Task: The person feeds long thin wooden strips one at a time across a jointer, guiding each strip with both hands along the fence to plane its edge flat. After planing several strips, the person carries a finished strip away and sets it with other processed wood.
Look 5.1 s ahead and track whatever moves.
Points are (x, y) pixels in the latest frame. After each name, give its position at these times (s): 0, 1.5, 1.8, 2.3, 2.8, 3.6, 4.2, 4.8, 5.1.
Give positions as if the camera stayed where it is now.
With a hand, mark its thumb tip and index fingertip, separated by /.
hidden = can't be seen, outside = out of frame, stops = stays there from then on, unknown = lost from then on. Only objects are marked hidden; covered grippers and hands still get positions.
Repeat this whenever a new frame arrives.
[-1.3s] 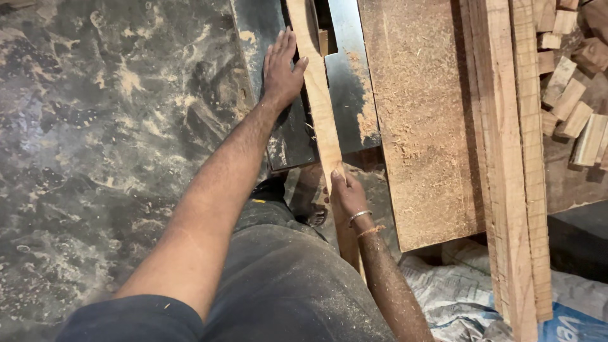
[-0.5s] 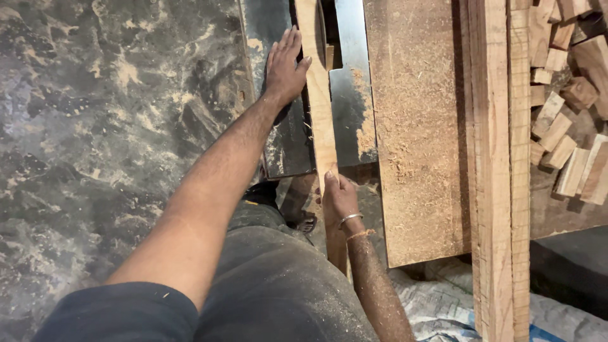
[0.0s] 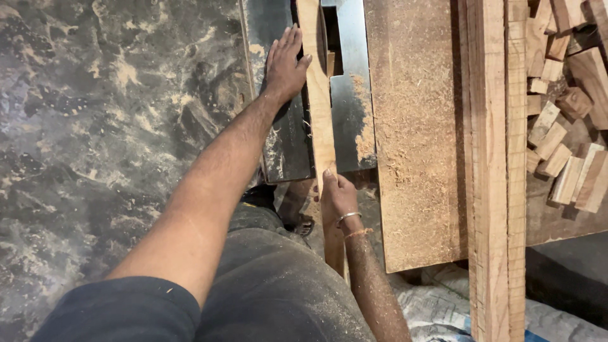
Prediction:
long pale wooden strip: (320, 106) (339, 140) (337, 139) (335, 133) (335, 125) (337, 147) (337, 145) (336, 136) (335, 131)
left hand: (310, 55)/(299, 25) (335, 131)/(326, 107) (333, 127)/(323, 104) (330, 117)/(321, 93) (331, 104)/(320, 79) (332, 144)/(324, 118) (331, 136)/(323, 111) (330, 123)/(322, 99) (329, 117)/(321, 91)
right hand: (328, 171)/(320, 180) (345, 200)/(340, 196) (344, 196)/(336, 194) (340, 187)/(334, 191) (340, 177)/(338, 189) (341, 195)/(338, 199) (343, 204)/(343, 204) (342, 192)/(337, 194) (341, 187)/(338, 183)

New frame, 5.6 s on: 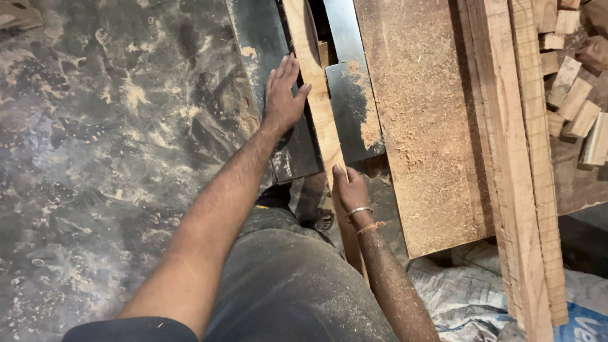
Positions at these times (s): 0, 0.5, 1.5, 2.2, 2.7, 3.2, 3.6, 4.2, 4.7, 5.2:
long pale wooden strip: (320, 105) (315, 88) (323, 122) (320, 117) (316, 110) (314, 98) (313, 92) (313, 85) (309, 74) (303, 66)
left hand: (310, 85)/(296, 55) (304, 62)/(289, 30) (318, 124)/(304, 96) (313, 107)/(299, 79) (308, 94)/(294, 67) (305, 76)/(290, 48) (304, 65)/(289, 37) (302, 51)/(286, 21) (297, 38)/(281, 8) (288, 23)/outside
right hand: (336, 166)/(332, 174) (333, 149)/(339, 173) (340, 199)/(339, 198) (341, 198)/(340, 203) (337, 188)/(336, 191) (333, 170)/(331, 180) (332, 161)/(332, 161) (331, 150)/(335, 170) (328, 138)/(337, 167) (321, 128)/(333, 157)

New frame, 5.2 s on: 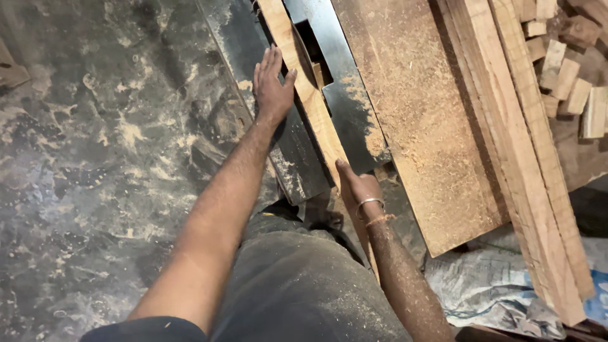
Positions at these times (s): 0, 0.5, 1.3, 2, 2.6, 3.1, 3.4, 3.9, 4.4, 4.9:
long pale wooden strip: (314, 105) (336, 132) (336, 134) (326, 117) (320, 100) (316, 87) (313, 88) (326, 106) (328, 103) (323, 90)
left hand: (296, 68)/(277, 41) (337, 147)/(319, 122) (329, 124)/(310, 98) (313, 92)/(295, 66) (301, 62)/(282, 34) (295, 41)/(276, 14) (297, 59)/(286, 39) (324, 117)/(305, 91) (325, 103)/(304, 76) (319, 83)/(297, 54)
right hand: (339, 162)/(353, 186) (359, 189)/(362, 210) (375, 228)/(369, 231) (363, 204)/(358, 209) (352, 179)/(350, 191) (346, 164)/(359, 191) (345, 164)/(354, 188) (362, 207)/(361, 211) (373, 224)/(370, 229) (368, 209)/(363, 217)

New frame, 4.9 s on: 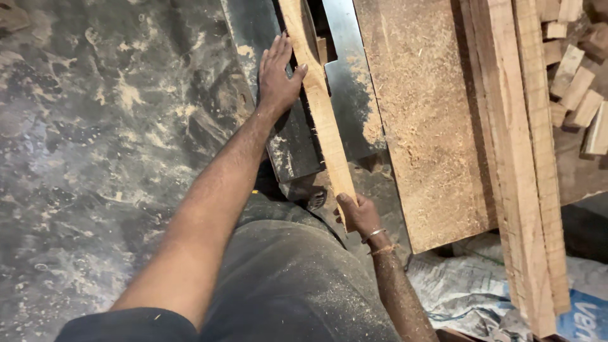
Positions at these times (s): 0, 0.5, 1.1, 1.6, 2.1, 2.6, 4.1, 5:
long pale wooden strip: (311, 71) (306, 52) (299, 30) (296, 33) (304, 57) (301, 49) outside outside
left hand: (307, 64)/(288, 32) (301, 39)/(282, 7) (293, 12)/outside (296, 47)/(280, 24) (309, 88)/(295, 66) (309, 72)/(293, 49) (291, 37)/(275, 14) (284, 9)/outside
right hand: (342, 194)/(338, 202) (338, 176)/(336, 185) (330, 155)/(329, 169) (326, 152)/(325, 168) (335, 191)/(334, 205) (334, 178)/(326, 192) (319, 152)/(306, 163) (311, 132)/(299, 144)

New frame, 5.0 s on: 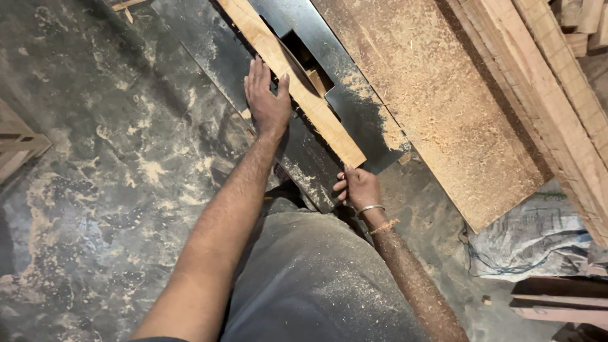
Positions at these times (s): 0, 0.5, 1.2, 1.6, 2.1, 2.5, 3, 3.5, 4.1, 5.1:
long pale wooden strip: (269, 49) (263, 44) (258, 34) (251, 24) (243, 14) (248, 22) (242, 12) outside outside outside
left hand: (287, 72)/(266, 59) (280, 63)/(257, 50) (270, 48)/(246, 35) (262, 35)/(237, 21) (254, 25)/(230, 9) (266, 44)/(241, 28) (256, 28)/(232, 12) (245, 11)/outside outside outside/(211, 3)
right hand: (348, 164)/(339, 178) (342, 158)/(334, 173) (335, 147)/(326, 161) (327, 138)/(318, 153) (319, 130)/(311, 145) (330, 145)/(321, 158) (320, 129)/(311, 144) (311, 119)/(302, 135) (299, 106)/(291, 122) (269, 95)/(266, 111)

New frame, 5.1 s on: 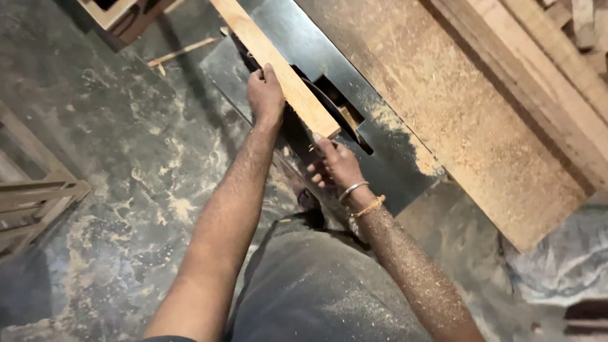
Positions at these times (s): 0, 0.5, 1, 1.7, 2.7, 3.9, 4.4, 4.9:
long pale wooden strip: (255, 40) (206, 27) (150, 78) outside outside outside outside outside
left hand: (268, 57)/(265, 64) (251, 81)/(270, 91) (210, 143)/(241, 141) (76, 210)/(89, 196) outside outside outside outside
right hand: (321, 138)/(316, 151) (290, 154)/(288, 161) (257, 213)/(240, 202) (97, 120)/(92, 135) outside outside outside outside

